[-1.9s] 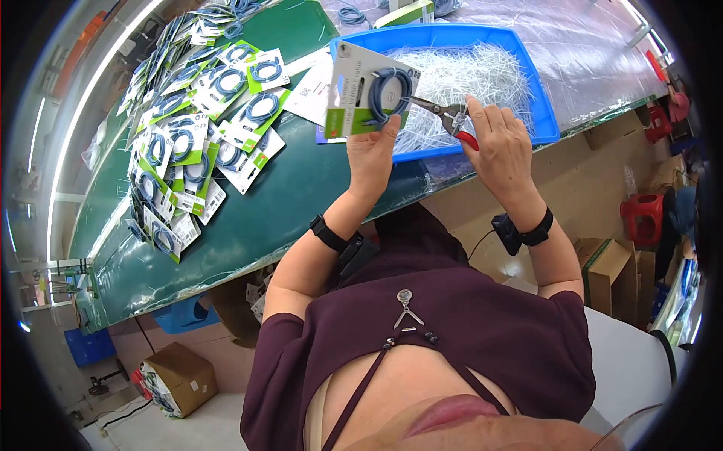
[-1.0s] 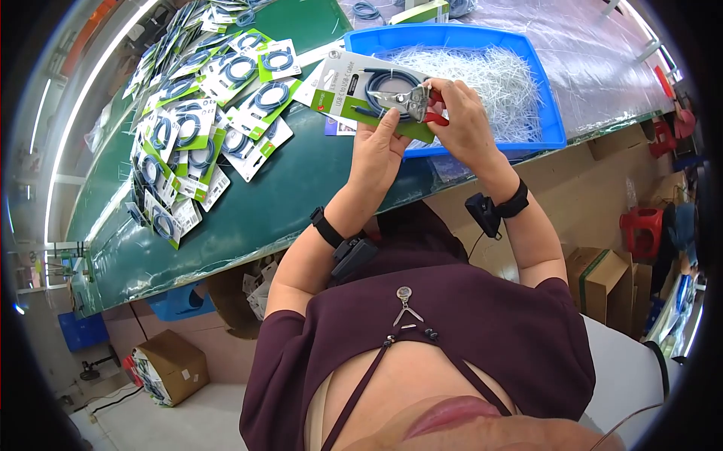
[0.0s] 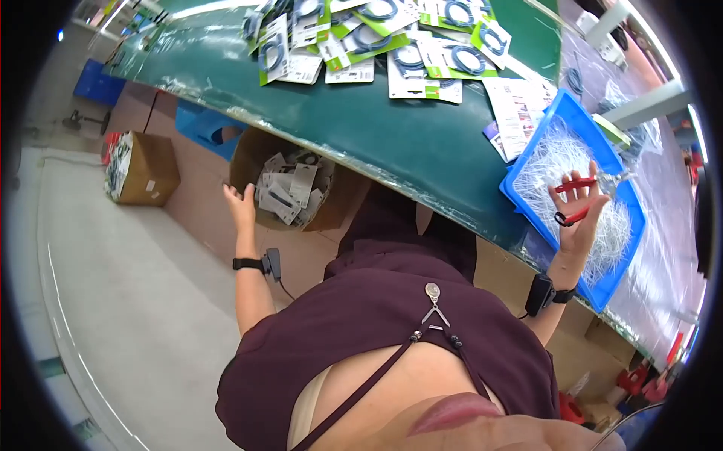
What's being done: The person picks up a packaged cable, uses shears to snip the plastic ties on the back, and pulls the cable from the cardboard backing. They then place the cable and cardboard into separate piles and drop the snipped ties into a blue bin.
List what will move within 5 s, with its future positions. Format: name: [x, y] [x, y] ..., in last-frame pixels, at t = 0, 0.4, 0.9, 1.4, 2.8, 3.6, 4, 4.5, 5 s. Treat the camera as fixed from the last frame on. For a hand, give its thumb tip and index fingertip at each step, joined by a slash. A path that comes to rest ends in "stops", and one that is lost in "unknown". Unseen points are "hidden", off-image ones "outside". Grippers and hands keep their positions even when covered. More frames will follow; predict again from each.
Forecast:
red-handled shears: [590, 192] [597, 231] [588, 252] [574, 230] [585, 237] [571, 244] [571, 241] [607, 255] [597, 245]
blue cable on green-white card: [458, 59] [458, 59] [456, 44] [560, 171] hidden [574, 213] [573, 216] [579, 245] [573, 211]
left hand: [249, 183]/[236, 176] [452, 80]/[451, 42] [453, 74]/[456, 26] [546, 139]/[572, 175] unknown
right hand: [610, 199]/[589, 164] [603, 251]/[580, 212] [588, 269]/[579, 233] [559, 244]/[588, 238] [574, 253]/[593, 251] [566, 261]/[586, 255] [563, 258]/[581, 251] [586, 251]/[592, 244] [582, 252]/[602, 252]

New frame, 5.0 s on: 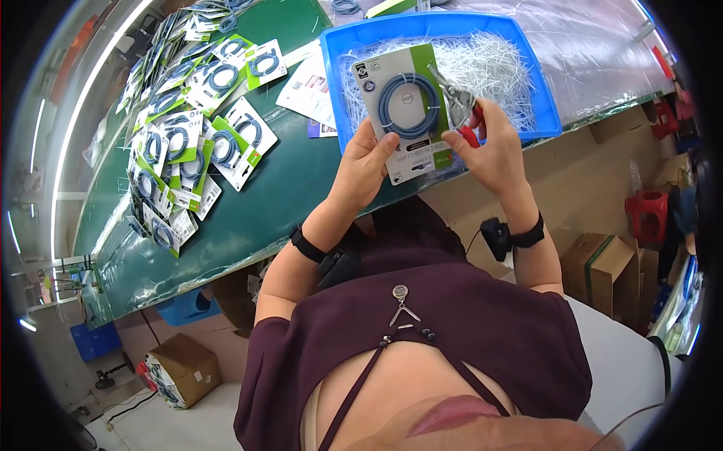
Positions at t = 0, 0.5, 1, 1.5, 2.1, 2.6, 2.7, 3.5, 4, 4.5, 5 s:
red-handled shears: [459, 106] [448, 120] [485, 104] [473, 85] [457, 67] [462, 72] [478, 83] [410, 110] [421, 123] [434, 127] [442, 107]
blue cable on green-white card: [404, 113] [396, 93] [416, 103] [404, 111] [222, 313] hidden hidden hidden hidden hidden hidden
blue cable on green-white card: [228, 153] [228, 153] [228, 153] [228, 153] [228, 153] [229, 150] [231, 145] [306, 122] [354, 113] [372, 112] [388, 123]
left hand: [393, 131]/[396, 112] [379, 128]/[381, 98] [386, 143]/[392, 111] [379, 145]/[386, 114] [225, 322]/[215, 318] [227, 165]/[201, 162] [240, 143]/[205, 145] [246, 139]/[307, 89] [298, 124]/[351, 86] [330, 117]/[383, 87] [348, 128]/[398, 105]
right hand: [450, 130]/[473, 103] [442, 150]/[461, 120] [461, 108]/[474, 89] [437, 80]/[447, 67] [450, 64]/[440, 50] [469, 77]/[445, 67] [488, 96]/[465, 78] [412, 136]/[429, 96] [428, 151]/[441, 107] [438, 154]/[452, 117] [439, 130]/[458, 94]

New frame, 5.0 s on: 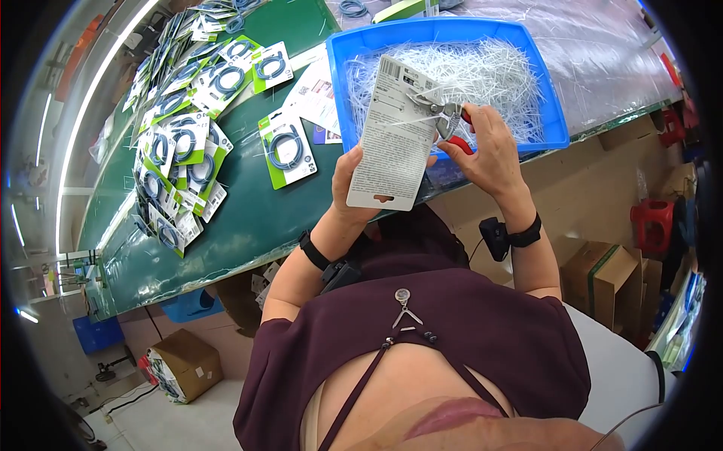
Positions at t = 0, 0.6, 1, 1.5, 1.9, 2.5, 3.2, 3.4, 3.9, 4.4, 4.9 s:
red-handled shears: [447, 118] [438, 137] [438, 138] [478, 140] [461, 130] [458, 133] [475, 85] [459, 83] [284, 144] [428, 41] [451, 86]
blue cable on green-white card: [393, 133] [398, 129] [409, 125] [424, 129] [399, 118] [395, 102] [418, 109] [394, 113] [283, 186] [187, 250] hidden
left hand: [351, 141]/[403, 117] [361, 138]/[405, 120] [374, 133]/[419, 127] [397, 129]/[388, 94] [394, 133]/[381, 106] [395, 138]/[379, 107] [394, 148]/[402, 120] [346, 152]/[365, 129] [233, 245]/[234, 231] [173, 283]/[163, 271] [210, 304]/[194, 303]
right hand: [444, 142]/[465, 106] [436, 163]/[456, 122] [435, 159]/[456, 124] [455, 156]/[474, 128] [457, 153]/[484, 120] [450, 160]/[483, 122] [440, 104]/[443, 85] [414, 119]/[410, 107] [289, 191]/[283, 179] [435, 48]/[434, 31] [456, 84]/[443, 67]

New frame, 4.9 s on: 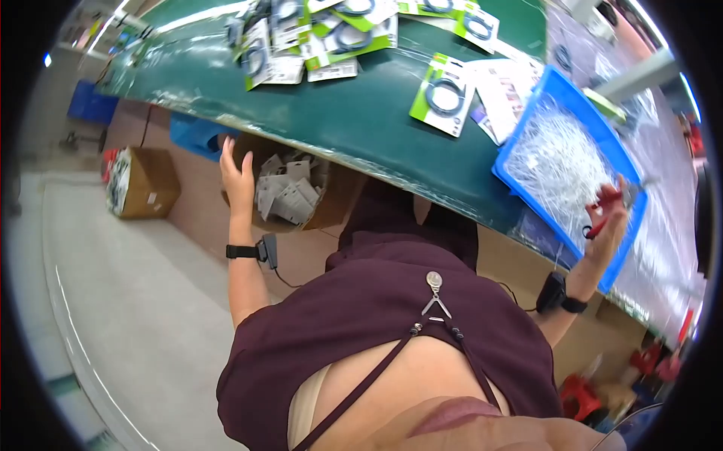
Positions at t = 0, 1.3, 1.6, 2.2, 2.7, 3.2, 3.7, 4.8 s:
red-handled shears: [612, 201] [576, 202] [576, 202] [575, 220] [564, 213] [578, 204] [575, 199] [579, 226]
blue cable on green-white card: [444, 96] [567, 146] [574, 154] [578, 153] [580, 160] [582, 167] [579, 172] [565, 139]
left hand: [245, 153]/[229, 139] [561, 131]/[578, 145] [572, 156]/[580, 143] [574, 142]/[584, 142] [579, 153]/[586, 150] [581, 168]/[586, 151] [577, 172]/[583, 159] [563, 140]/[568, 125]
right hand: [622, 208]/[614, 182] [558, 216]/[590, 208] [561, 213]/[589, 209] [561, 231]/[585, 228] [549, 226]/[573, 226] [563, 215]/[585, 217] [561, 209]/[583, 214] [562, 234]/[591, 230]

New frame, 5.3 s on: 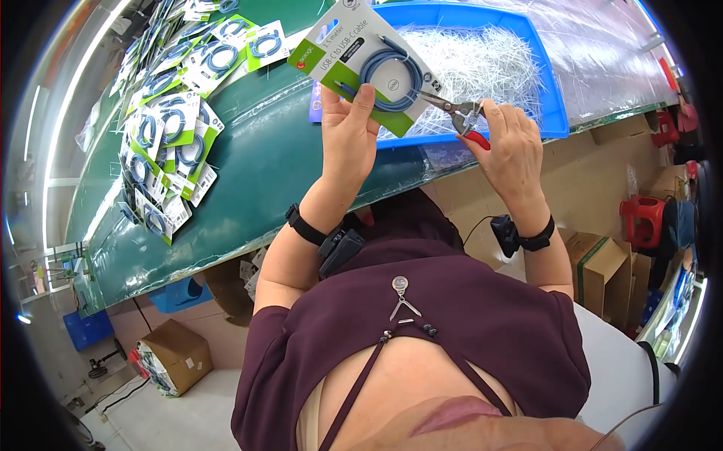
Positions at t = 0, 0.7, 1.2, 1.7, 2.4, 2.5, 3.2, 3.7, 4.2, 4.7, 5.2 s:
red-handled shears: [463, 116] [425, 94] [463, 52] [441, 52] [562, 118] [546, 109] [451, 98] [452, 107] [453, 101] [440, 99] [448, 115]
blue cable on green-white card: [367, 65] [364, 84] [187, 184] hidden hidden hidden hidden hidden hidden hidden hidden
blue cable on green-white card: [191, 150] [191, 150] [191, 150] [191, 150] [205, 144] [236, 140] [389, 77] [402, 87] [401, 93] [409, 103] [396, 96]
left hand: [368, 86]/[357, 61] [361, 96]/[353, 73] [184, 207]/[170, 195] [189, 277]/[172, 276] [210, 156]/[202, 147] [212, 149]/[213, 141] [359, 87]/[369, 72] [377, 89]/[387, 76] [378, 94]/[389, 77] [385, 105]/[396, 86] [369, 88]/[381, 78]
right hand: [467, 135]/[485, 102] [434, 110]/[441, 75] [450, 66]/[463, 49] [451, 58]/[423, 25] [582, 133]/[543, 90] [566, 129]/[525, 88] [444, 124]/[465, 84] [445, 126]/[471, 112] [446, 121]/[474, 102] [430, 121]/[461, 102] [438, 138]/[465, 114]

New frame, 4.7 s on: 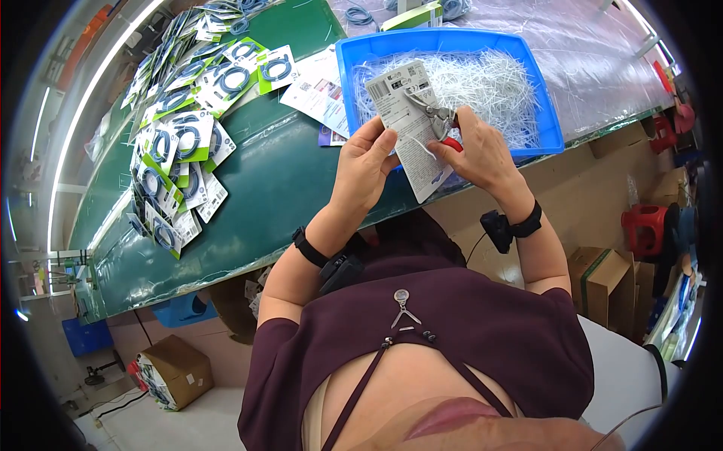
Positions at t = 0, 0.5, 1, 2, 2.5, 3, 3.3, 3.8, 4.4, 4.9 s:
red-handled shears: [441, 122] [448, 137] [440, 144] [447, 134] [467, 118] [462, 113] [461, 118] [454, 129] stops
blue cable on green-white card: [412, 126] [400, 120] [411, 124] [415, 99] [413, 102] [412, 97] [412, 88] [407, 108] [401, 105] [402, 102]
left hand: [390, 128]/[400, 111] [376, 113]/[386, 103] [392, 117]/[400, 107] [397, 111]/[396, 95] [399, 135]/[394, 100] [391, 138]/[383, 104] [387, 140]/[388, 111] [388, 153]/[382, 122] [386, 153]/[380, 122] [381, 155]/[387, 130]
right hand: [431, 143]/[460, 124] [439, 159]/[464, 136] [435, 171]/[457, 142] [433, 145]/[446, 126] [445, 137]/[463, 112] [454, 131]/[480, 99] [451, 138]/[477, 109] [444, 154]/[467, 131] stops

